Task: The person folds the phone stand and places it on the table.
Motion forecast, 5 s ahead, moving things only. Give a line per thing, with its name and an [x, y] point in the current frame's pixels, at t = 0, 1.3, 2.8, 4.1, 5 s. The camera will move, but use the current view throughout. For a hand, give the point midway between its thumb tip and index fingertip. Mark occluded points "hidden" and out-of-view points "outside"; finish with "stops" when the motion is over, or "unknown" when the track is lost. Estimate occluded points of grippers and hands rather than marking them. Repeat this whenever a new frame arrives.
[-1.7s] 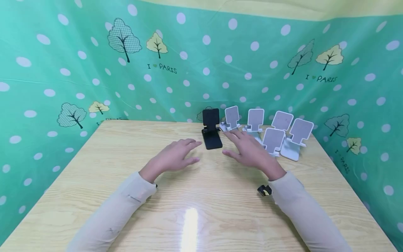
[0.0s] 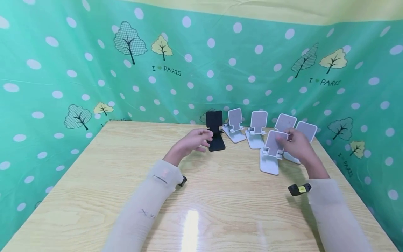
white folding phone stand: [273, 152] [244, 137] [216, 128] stops
left hand: [210, 134] [221, 135] [210, 138] stops
right hand: [279, 137] [249, 121] [215, 108] [217, 109] [218, 111]

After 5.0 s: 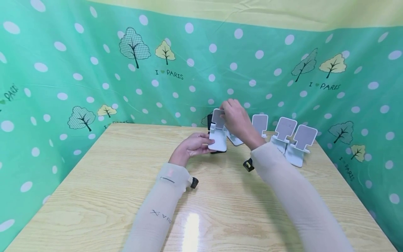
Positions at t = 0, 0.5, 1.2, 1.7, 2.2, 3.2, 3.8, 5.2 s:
white folding phone stand: [218, 132] [216, 132] [215, 134] [214, 135] [213, 135] [210, 133] [210, 132] [206, 134]
left hand: [212, 140] [211, 138] [211, 138] [209, 137] [206, 132] [204, 131] [204, 131] [198, 134]
right hand: [219, 114] [218, 117] [219, 123] [217, 126] [214, 128] [211, 139] [210, 143] [213, 136]

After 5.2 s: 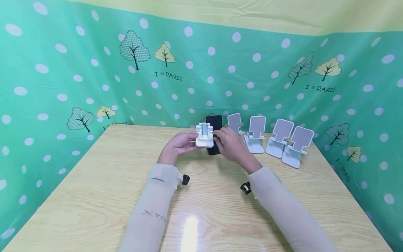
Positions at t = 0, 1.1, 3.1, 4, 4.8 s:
white folding phone stand: [205, 135] [168, 138] [136, 144] stops
black folding phone stand: [215, 131] [215, 134] [213, 136] [209, 136] [204, 136]
left hand: [197, 135] [159, 138] unknown
right hand: [211, 136] [218, 124] [220, 126] [216, 124] [210, 122]

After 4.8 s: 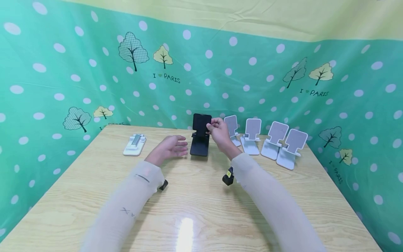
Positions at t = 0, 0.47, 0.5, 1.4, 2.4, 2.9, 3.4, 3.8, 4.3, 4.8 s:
left hand: [181, 139] [192, 140] [192, 141] [194, 141] stops
right hand: [207, 123] [207, 121] [207, 121] [203, 115] [204, 116] [205, 116] [207, 117] stops

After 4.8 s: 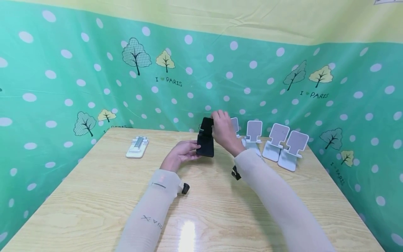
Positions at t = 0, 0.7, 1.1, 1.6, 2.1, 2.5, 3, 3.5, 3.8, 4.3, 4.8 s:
left hand: [198, 145] [197, 145] [197, 145] [197, 145] [196, 144] [195, 144] [195, 143] [194, 142] [193, 141] stops
right hand: [210, 122] [210, 123] [211, 126] [210, 128] [208, 130] [208, 131] [206, 134] [204, 137] [204, 138] [203, 142] [202, 145]

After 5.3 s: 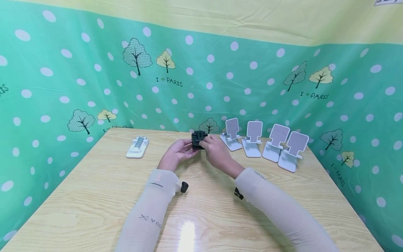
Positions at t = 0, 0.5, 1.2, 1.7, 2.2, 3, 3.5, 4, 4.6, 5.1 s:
black folding phone stand: [199, 140] [199, 140] [198, 142] [187, 145] [167, 146] [155, 147] [154, 148] [157, 146] stops
left hand: [191, 141] [191, 142] [188, 142] [177, 145] [157, 146] [144, 143] [141, 140] [143, 140] [162, 153] [154, 157]
right hand: [201, 147] [201, 149] [209, 146] [233, 144] [262, 143] [307, 135] [311, 140] [306, 142] stops

